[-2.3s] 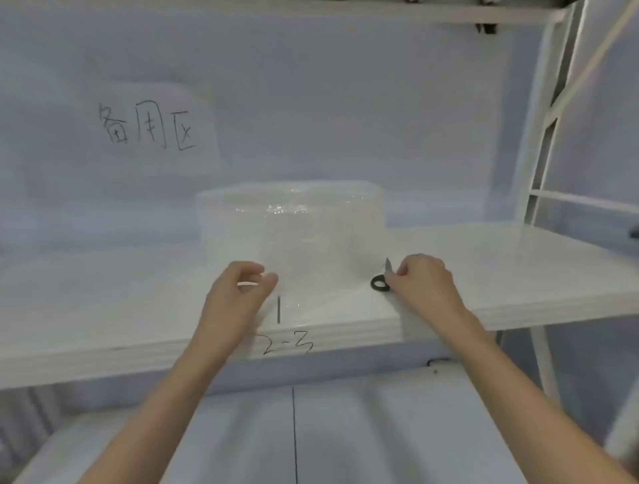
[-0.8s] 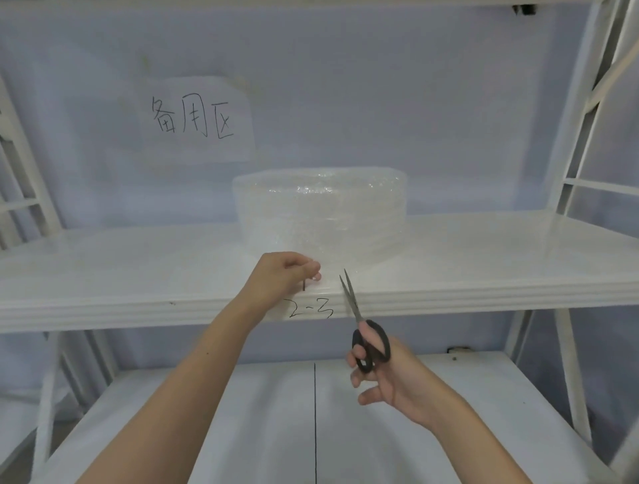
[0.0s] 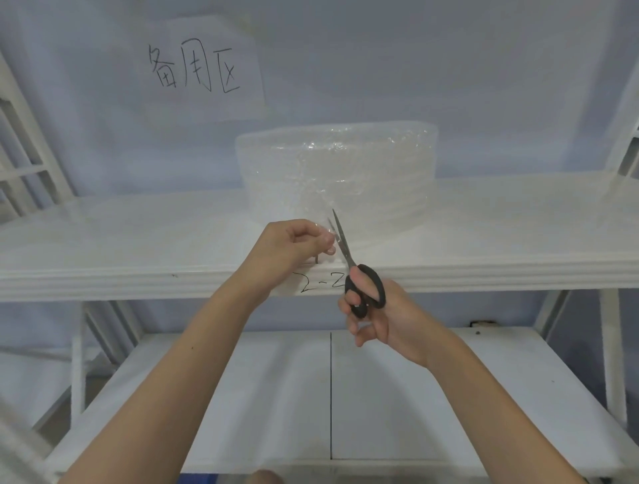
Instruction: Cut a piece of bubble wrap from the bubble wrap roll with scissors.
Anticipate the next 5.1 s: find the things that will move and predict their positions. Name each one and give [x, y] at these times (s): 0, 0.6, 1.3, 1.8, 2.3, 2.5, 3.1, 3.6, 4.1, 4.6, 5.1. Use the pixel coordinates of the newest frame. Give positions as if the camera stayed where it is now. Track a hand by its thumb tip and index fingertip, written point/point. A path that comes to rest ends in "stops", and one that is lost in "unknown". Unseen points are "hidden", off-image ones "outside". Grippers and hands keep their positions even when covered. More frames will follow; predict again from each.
black-handled scissors: [352, 267] [350, 265] [350, 270] [341, 254] [341, 257] [343, 263] [338, 250] [333, 244] [332, 243] [333, 250] [330, 234]
left hand: [332, 236]/[332, 242] [335, 251]/[334, 257] [328, 223]/[331, 245] [325, 226]/[330, 248] [318, 211]/[325, 234] [318, 212]/[322, 236] [318, 214]/[318, 238] [319, 224]/[319, 244] [319, 223]/[319, 246] [305, 205]/[316, 222] [321, 222]/[324, 242]
right hand: [345, 269]/[355, 301] [340, 271]/[355, 300] [341, 274]/[354, 303] [326, 261]/[336, 294] [327, 261]/[344, 295] [330, 266]/[347, 299] [321, 256]/[337, 289] [322, 248]/[336, 283] [320, 244]/[335, 280] [317, 254]/[333, 290] [316, 239]/[321, 278]

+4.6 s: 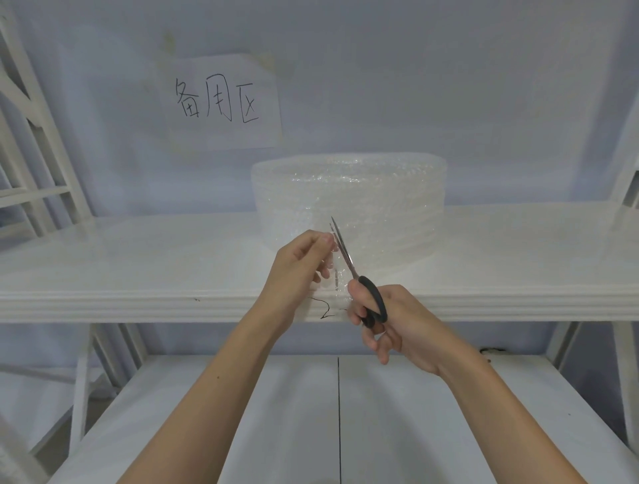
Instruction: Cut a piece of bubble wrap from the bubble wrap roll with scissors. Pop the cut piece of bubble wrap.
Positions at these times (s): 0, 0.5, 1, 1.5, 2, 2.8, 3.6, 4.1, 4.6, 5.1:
black-handled scissors: [357, 278] [357, 264] [355, 255] [351, 241] [354, 220] [459, 229] [448, 254] stops
small clear bubble wrap strip: hidden [342, 278] [341, 278] [340, 280] [339, 280] [340, 273] [261, 252] [223, 260] stops
left hand: [328, 234]/[340, 251] [344, 250]/[348, 271] [344, 254]/[347, 273] [343, 250]/[344, 273] [343, 259]/[348, 277] [338, 253]/[344, 276] [265, 230]/[259, 234] [218, 240]/[221, 232] [217, 252]/[224, 242] [213, 258]/[226, 245]
right hand: [345, 284]/[358, 319] [345, 270]/[349, 307] [346, 260]/[355, 294] [344, 243]/[357, 283] [346, 218]/[358, 261] [451, 233]/[473, 252] [262, 249]/[271, 263] [231, 257]/[232, 259] [228, 245]/[227, 245] [230, 246]/[231, 248]

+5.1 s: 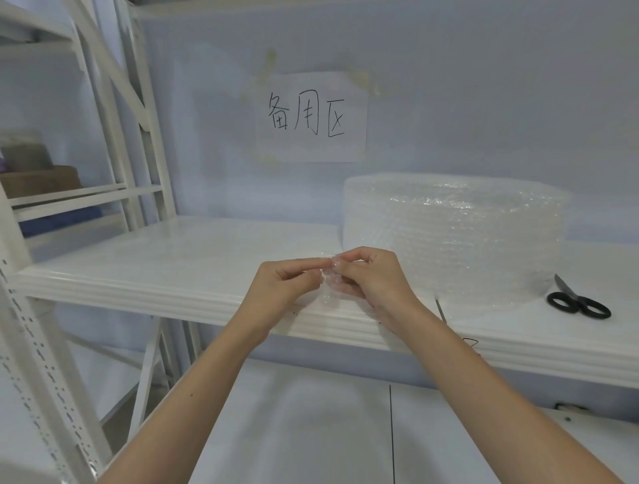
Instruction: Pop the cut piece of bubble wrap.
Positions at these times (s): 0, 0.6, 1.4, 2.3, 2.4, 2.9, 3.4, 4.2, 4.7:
small clear bubble wrap strip: [329, 279] [324, 281] [269, 263] [256, 265] [254, 267] [251, 266] [255, 268] [257, 265] hidden
left hand: [316, 274]/[331, 262] [321, 275]/[323, 266] [264, 265]/[260, 262] [246, 273]/[238, 259] [243, 275]/[238, 260] [235, 271]/[239, 275] [241, 272]/[253, 267] [236, 265]/[247, 253] [388, 263]/[396, 265]
right hand: [333, 263]/[332, 265] [327, 256]/[323, 261] [274, 244]/[275, 253] [263, 248]/[263, 258] [263, 247]/[263, 258] [260, 254]/[266, 263] [268, 254]/[264, 257] [283, 242]/[288, 254] [471, 300]/[473, 327]

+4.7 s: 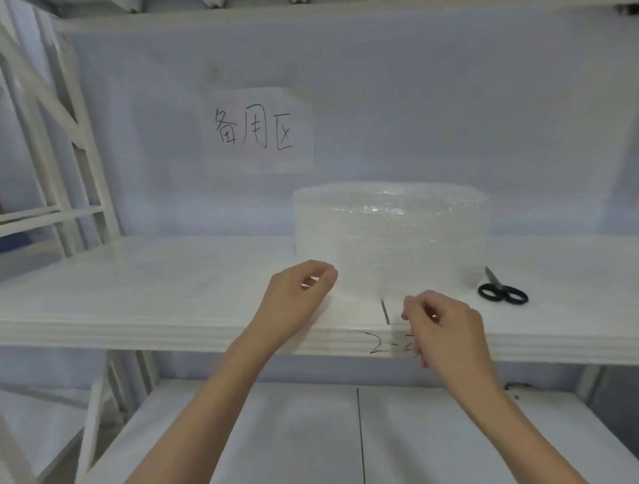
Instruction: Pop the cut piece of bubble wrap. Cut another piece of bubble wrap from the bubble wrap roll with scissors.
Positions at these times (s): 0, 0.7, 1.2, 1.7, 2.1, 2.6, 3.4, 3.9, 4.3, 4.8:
black-handled scissors: [500, 288] [508, 289] [569, 279] [513, 369] [497, 392] [474, 349] [475, 347] [468, 342] [475, 343] [474, 347]
left hand: [332, 270]/[341, 272] [405, 293]/[411, 291] [425, 297]/[428, 292] [415, 307]/[415, 304] [415, 307]/[411, 306] [421, 301]/[418, 305] [414, 292]/[416, 298] [413, 296]/[413, 299] [414, 297]/[413, 304] [418, 303]/[417, 312]
right hand: [408, 299]/[412, 324] [501, 288]/[529, 291] [559, 279]/[553, 309] [492, 391]/[479, 397] [479, 388]/[485, 429] [458, 343]/[450, 385] [464, 345]/[455, 386] [456, 339]/[451, 382] [457, 339]/[463, 377] [459, 343]/[468, 382]

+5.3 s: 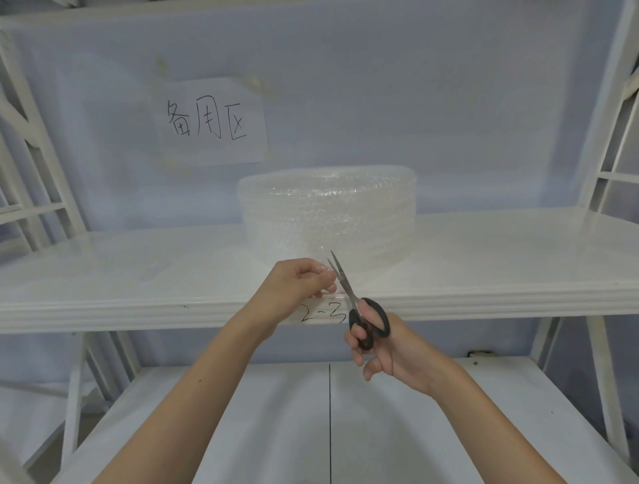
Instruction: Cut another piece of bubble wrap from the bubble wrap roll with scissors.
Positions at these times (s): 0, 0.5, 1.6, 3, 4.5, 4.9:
black-handled scissors: [355, 302] [352, 299] [346, 290] [347, 286] [347, 276] [346, 275]
left hand: [334, 272]/[335, 279] [332, 271]/[335, 278] [337, 275]/[336, 287] [327, 260]/[330, 274] [331, 242]/[335, 271] [323, 236]/[327, 260]
right hand: [354, 302]/[361, 336] [352, 300]/[355, 339] [344, 291]/[351, 321] [338, 287]/[351, 320] [342, 280]/[351, 313] [338, 274]/[351, 311]

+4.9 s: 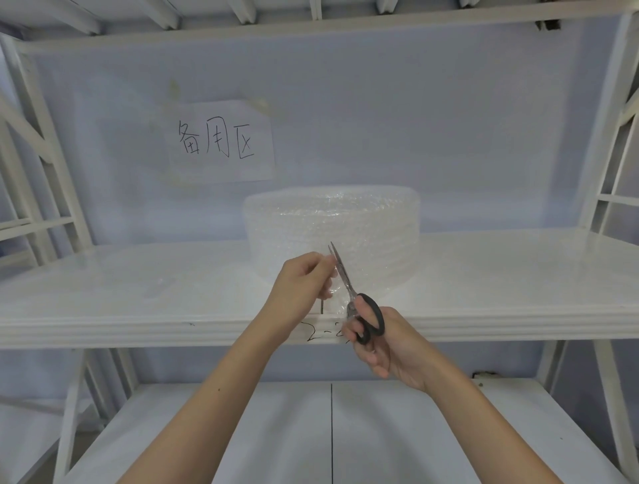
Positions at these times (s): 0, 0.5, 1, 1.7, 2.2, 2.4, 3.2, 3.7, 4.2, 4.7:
black-handled scissors: [354, 295] [354, 290] [354, 292] [350, 286] [352, 281] [355, 291] [348, 277] [348, 268] [345, 261] [373, 243]
left hand: [330, 256]/[335, 280] [333, 258]/[338, 283] [333, 261]/[336, 286] [337, 266]/[339, 293] [329, 265]/[331, 290] [327, 267]/[331, 290] [339, 273]/[345, 299] [339, 281]/[347, 305] [336, 285]/[336, 310] [303, 272]/[321, 277]
right hand: [346, 295]/[359, 332] [347, 290]/[356, 327] [349, 292]/[355, 330] [342, 284]/[348, 320] [352, 283]/[351, 321] [356, 295]/[358, 333] [338, 276]/[330, 314] [342, 271]/[350, 306] [336, 262]/[346, 300] [354, 250]/[348, 267]

